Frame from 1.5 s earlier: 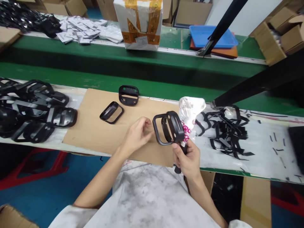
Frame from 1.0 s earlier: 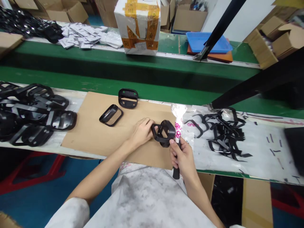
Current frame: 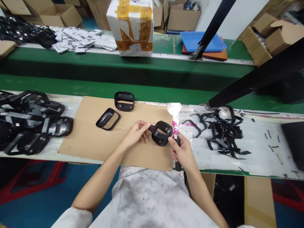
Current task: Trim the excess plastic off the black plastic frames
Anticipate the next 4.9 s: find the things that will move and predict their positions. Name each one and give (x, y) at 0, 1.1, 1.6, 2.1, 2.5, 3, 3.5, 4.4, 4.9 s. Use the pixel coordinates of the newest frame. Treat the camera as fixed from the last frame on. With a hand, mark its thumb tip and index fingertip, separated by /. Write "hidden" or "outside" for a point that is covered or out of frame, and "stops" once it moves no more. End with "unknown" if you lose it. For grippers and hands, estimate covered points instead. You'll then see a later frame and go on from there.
black plastic frame with handle: (161, 134) (156, 145) (162, 141) (155, 127) (156, 127) (157, 125) (156, 126) (158, 126) (151, 133)
hammer with white-wrapped head: (176, 135) (178, 136) (173, 137) (175, 138) (172, 148) (170, 146) (173, 144) (178, 143) (176, 140)
left hand: (151, 123)/(147, 127) (153, 126)/(151, 138) (152, 140)/(153, 135) (147, 127)/(146, 128) (149, 127)/(145, 131) (149, 125)/(146, 128) (148, 125)/(146, 126) (148, 125)/(147, 125) (150, 123)/(148, 128)
right hand: (169, 137)/(172, 140) (168, 145)/(169, 137) (165, 136)/(170, 143) (169, 137)/(169, 136) (173, 154)/(170, 145) (171, 152)/(169, 142) (175, 151)/(173, 144) (175, 150)/(174, 142) (178, 146)/(178, 137)

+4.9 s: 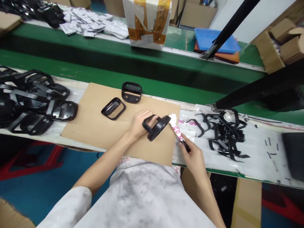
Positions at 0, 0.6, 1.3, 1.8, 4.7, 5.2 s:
black plastic frame with handle: (156, 127) (170, 149) (173, 112) (174, 114) outside hidden
hammer with white-wrapped head: (180, 136) (185, 141) stops
black plastic frame with handle: (113, 108) (113, 108) (113, 108) (113, 108) (113, 108) (125, 110)
left hand: (156, 117)/(153, 122) (164, 130)/(161, 130) (153, 156)/(160, 127) (155, 136)/(151, 116) (4, 91)/outside (123, 110)/(124, 106)
right hand: (181, 143)/(182, 134) (176, 137)/(176, 125) (175, 105)/(172, 107) (175, 108)/(173, 110) unknown

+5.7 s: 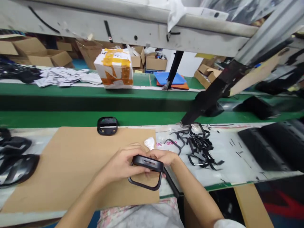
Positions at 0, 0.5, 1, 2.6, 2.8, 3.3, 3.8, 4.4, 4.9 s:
black plastic frame with handle: (146, 171) (136, 149) (137, 146) (140, 152) (140, 151) (141, 153) (142, 152) (144, 155) (144, 152)
thin black strip: hidden hidden (164, 143) (141, 148) (141, 149) hidden hidden hidden hidden
left hand: (149, 169)/(148, 160) (137, 140)/(138, 143) (132, 139)/(133, 142) (138, 142)/(139, 143) stops
right hand: (152, 169)/(141, 166) (159, 147)/(154, 141) (166, 135)/(167, 134) (145, 140)/(144, 140) (145, 140)/(143, 142) (143, 141)/(143, 139) (144, 142)/(139, 139) (144, 145)/(140, 141) (146, 141)/(143, 139)

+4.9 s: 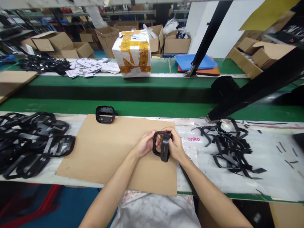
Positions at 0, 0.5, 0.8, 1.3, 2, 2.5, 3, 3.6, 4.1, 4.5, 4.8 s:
left hand: (155, 130)/(157, 139) (159, 140)/(155, 150) (160, 140)/(157, 146) (161, 139)/(158, 142) (155, 126)/(153, 137) (156, 130)/(155, 137) (156, 128)/(156, 137) (154, 129)/(153, 136) (154, 130)/(156, 138) (158, 131)/(159, 137) (161, 133)/(161, 140)

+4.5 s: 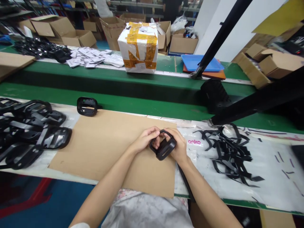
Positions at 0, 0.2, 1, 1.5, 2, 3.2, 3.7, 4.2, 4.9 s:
black plastic frame with handle: (163, 144) (165, 145) (172, 136) (144, 128) (159, 145) (168, 144) stops
left hand: (160, 131)/(160, 137) (164, 134)/(162, 141) (165, 138)/(169, 133) (142, 118)/(143, 125) (162, 139)/(153, 138) (163, 137)/(157, 137) (163, 137)/(163, 141) (162, 137)/(166, 135) (164, 139)/(167, 134)
right hand: (166, 135)/(163, 130) (167, 134)/(164, 128) (174, 127)/(173, 122) (165, 138)/(163, 124) (162, 135)/(157, 131) (165, 132)/(161, 131) (166, 129)/(162, 130) (166, 131)/(162, 128) (168, 132)/(165, 130)

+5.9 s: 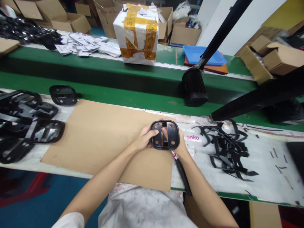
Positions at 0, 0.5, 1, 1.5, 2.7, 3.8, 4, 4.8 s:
black plastic frame with handle: (165, 135) (165, 123) (164, 135) (167, 138) (165, 138) (156, 133) (158, 137) (159, 140)
left hand: (159, 130)/(161, 128) (164, 136)/(162, 125) (155, 124)/(156, 132) (161, 129)/(161, 136) (161, 126)/(158, 135) (167, 133)/(166, 144) unknown
right hand: (163, 127)/(162, 121) (166, 124)/(165, 121) (168, 128)/(166, 121) (169, 129)/(167, 124) (168, 129)/(165, 125) (166, 127)/(163, 121) (167, 130)/(164, 123) (166, 129)/(161, 124)

